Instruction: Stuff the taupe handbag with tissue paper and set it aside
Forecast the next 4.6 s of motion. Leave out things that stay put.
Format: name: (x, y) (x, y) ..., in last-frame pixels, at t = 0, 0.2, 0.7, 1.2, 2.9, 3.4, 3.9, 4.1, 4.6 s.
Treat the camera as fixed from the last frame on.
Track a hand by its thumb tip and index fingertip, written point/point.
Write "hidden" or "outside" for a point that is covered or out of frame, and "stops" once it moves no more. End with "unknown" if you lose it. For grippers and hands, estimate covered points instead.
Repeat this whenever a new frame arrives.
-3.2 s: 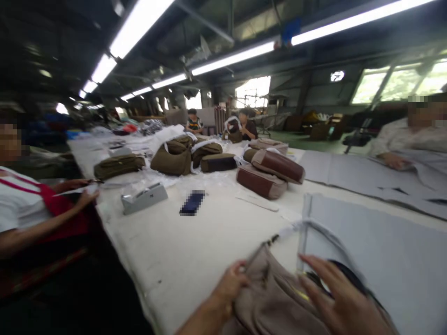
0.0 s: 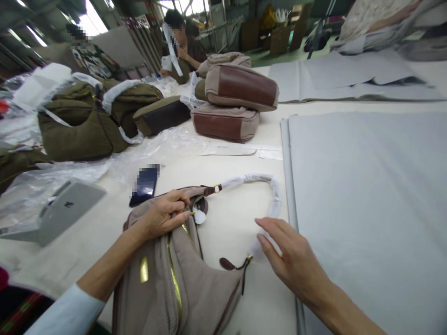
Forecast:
taupe handbag: (171, 274) (168, 261) (167, 308) stops
bunch of grey tissue paper: (370, 205) (370, 205) outside outside hidden hidden (227, 206) (266, 217) (259, 221)
left hand: (185, 213)/(175, 220) (192, 209)/(187, 212) (295, 283)/(291, 276) outside unknown
right hand: (262, 235)/(253, 221) (332, 299)/(330, 258) (346, 304)/(336, 300) (353, 289)/(352, 294) unknown

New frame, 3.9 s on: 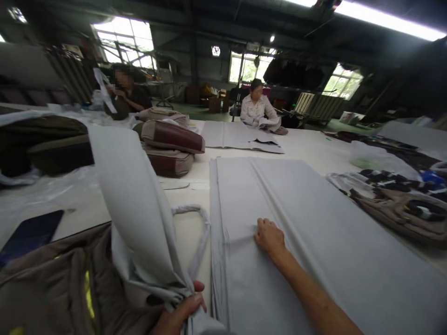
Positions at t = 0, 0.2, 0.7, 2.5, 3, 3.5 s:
taupe handbag: (66, 288) (66, 288) (66, 288) (66, 288) (66, 288) outside
bunch of grey tissue paper: (143, 223) (173, 226) (171, 232) (220, 228) (216, 209) (189, 180)
left hand: (204, 288)/(201, 286) (211, 291)/(208, 289) (205, 289)/(203, 288) (221, 274)/(217, 271) (245, 291)/(230, 250) (68, 295)/(85, 296)
right hand: (259, 233)/(256, 228) (239, 241)/(239, 233) (263, 232)/(235, 230) (250, 257)/(239, 244) (225, 270)/(220, 263) (184, 246)/(186, 244)

